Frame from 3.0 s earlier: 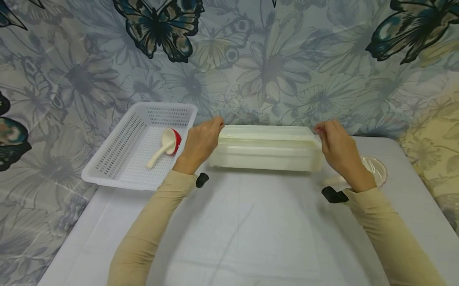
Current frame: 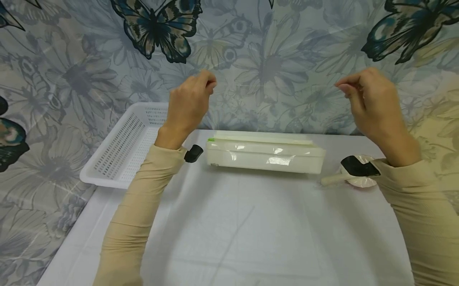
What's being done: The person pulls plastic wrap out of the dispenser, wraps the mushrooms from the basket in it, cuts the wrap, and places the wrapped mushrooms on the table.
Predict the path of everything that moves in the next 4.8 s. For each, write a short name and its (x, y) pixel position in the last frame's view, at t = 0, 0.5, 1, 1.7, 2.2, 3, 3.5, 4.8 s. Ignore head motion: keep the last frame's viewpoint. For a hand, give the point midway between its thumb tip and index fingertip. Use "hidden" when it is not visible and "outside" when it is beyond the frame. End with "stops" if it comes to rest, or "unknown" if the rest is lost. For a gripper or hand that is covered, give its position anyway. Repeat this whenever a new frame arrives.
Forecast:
clear plastic wrap sheet: (271, 117) (272, 113) (272, 113) (275, 117) (274, 145) (270, 192) (268, 212) (259, 222)
left hand: (220, 82) (216, 75) (212, 76) (208, 80) (199, 121) (191, 210) (193, 246) (203, 271)
right hand: (351, 82) (363, 73) (371, 72) (380, 77) (381, 127) (375, 217) (362, 253) outside

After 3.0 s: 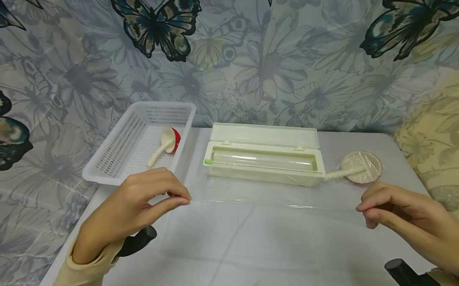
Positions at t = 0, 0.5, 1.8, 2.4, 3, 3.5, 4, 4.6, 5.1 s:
clear plastic wrap sheet: (270, 188) (267, 207) (259, 218) (259, 219) (258, 220) (257, 223) stops
left hand: (193, 205) (194, 240) (205, 266) (207, 266) (203, 265) (197, 263) (182, 200) (168, 161) (165, 145)
right hand: (372, 211) (360, 247) outside (323, 285) outside stops

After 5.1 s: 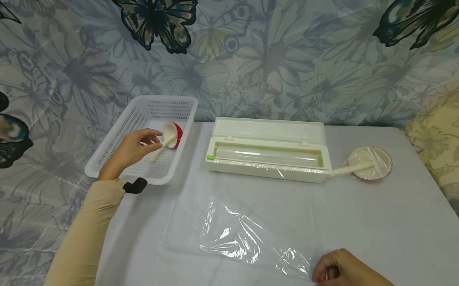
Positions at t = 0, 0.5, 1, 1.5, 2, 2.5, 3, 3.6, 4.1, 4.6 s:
red-capped toy mushroom: (169, 138) (169, 138) (169, 137) (168, 139) (168, 137) (165, 125) (188, 126) (230, 151) (254, 171) (269, 191)
left hand: (166, 141) (170, 135) (169, 144) (167, 149) (165, 146) (160, 136) (178, 138) (216, 161) (240, 178) (256, 193)

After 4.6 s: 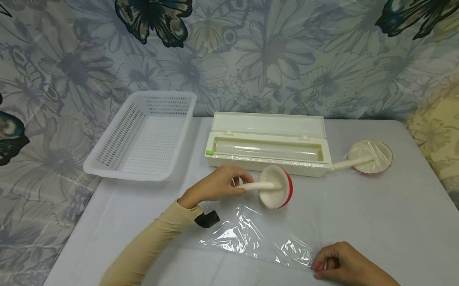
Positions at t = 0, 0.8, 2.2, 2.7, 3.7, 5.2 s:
clear plastic wrap sheet: (260, 218) (258, 219) (257, 219) (257, 219) (260, 208) (260, 184)
red-capped toy mushroom: (268, 187) (270, 203) (269, 205) (269, 205) (269, 200) (269, 187)
left hand: (255, 189) (259, 202) (225, 229) (211, 246) (212, 219) (227, 172)
right hand: (324, 277) (324, 277) (324, 277) (324, 276) (327, 261) (324, 184)

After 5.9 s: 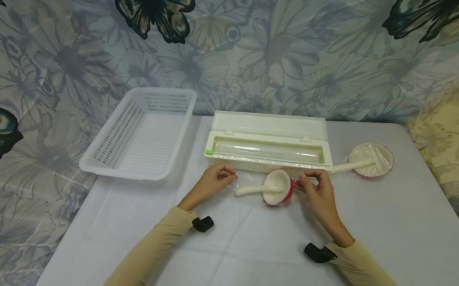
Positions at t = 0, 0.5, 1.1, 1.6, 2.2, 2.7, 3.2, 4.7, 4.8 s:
clear plastic wrap sheet: (260, 183) (258, 182) (255, 182) (256, 181) (258, 179) (258, 175) (259, 171) (263, 152) (263, 150)
red-capped toy mushroom: (270, 188) (268, 187) (267, 191) (268, 193) (270, 188) (270, 181) (272, 178) (280, 156) (280, 153)
left hand: (242, 177) (251, 193) (249, 194) (249, 197) (250, 190) (250, 188) (250, 180) (257, 155) (257, 152)
right hand: (310, 175) (292, 187) (285, 193) (286, 196) (288, 186) (294, 171) (289, 179) (289, 155) (289, 152)

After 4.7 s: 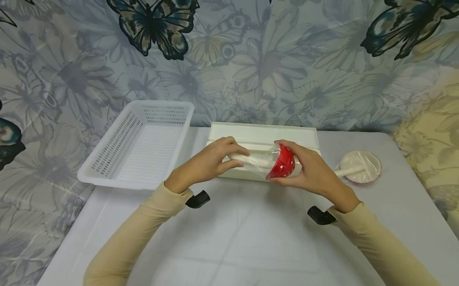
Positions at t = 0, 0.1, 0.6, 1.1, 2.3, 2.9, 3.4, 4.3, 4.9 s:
white plastic wrap dispenser: (263, 151) (263, 151) (262, 158) (262, 162) (261, 173) (260, 173) (260, 172) (261, 176) (260, 179)
clear plastic wrap sheet: (258, 158) (258, 156) (259, 155) (259, 152) (257, 157) (258, 158) (259, 155) (261, 147) (262, 143)
red-capped toy mushroom: (274, 163) (274, 160) (276, 150) (277, 144) (279, 141) (280, 144) (282, 140) (284, 130) (288, 124)
left hand: (252, 161) (252, 158) (252, 150) (250, 147) (249, 148) (249, 154) (251, 149) (253, 136) (252, 131)
right hand: (282, 161) (283, 158) (283, 147) (284, 140) (285, 138) (288, 141) (287, 135) (291, 124) (294, 118)

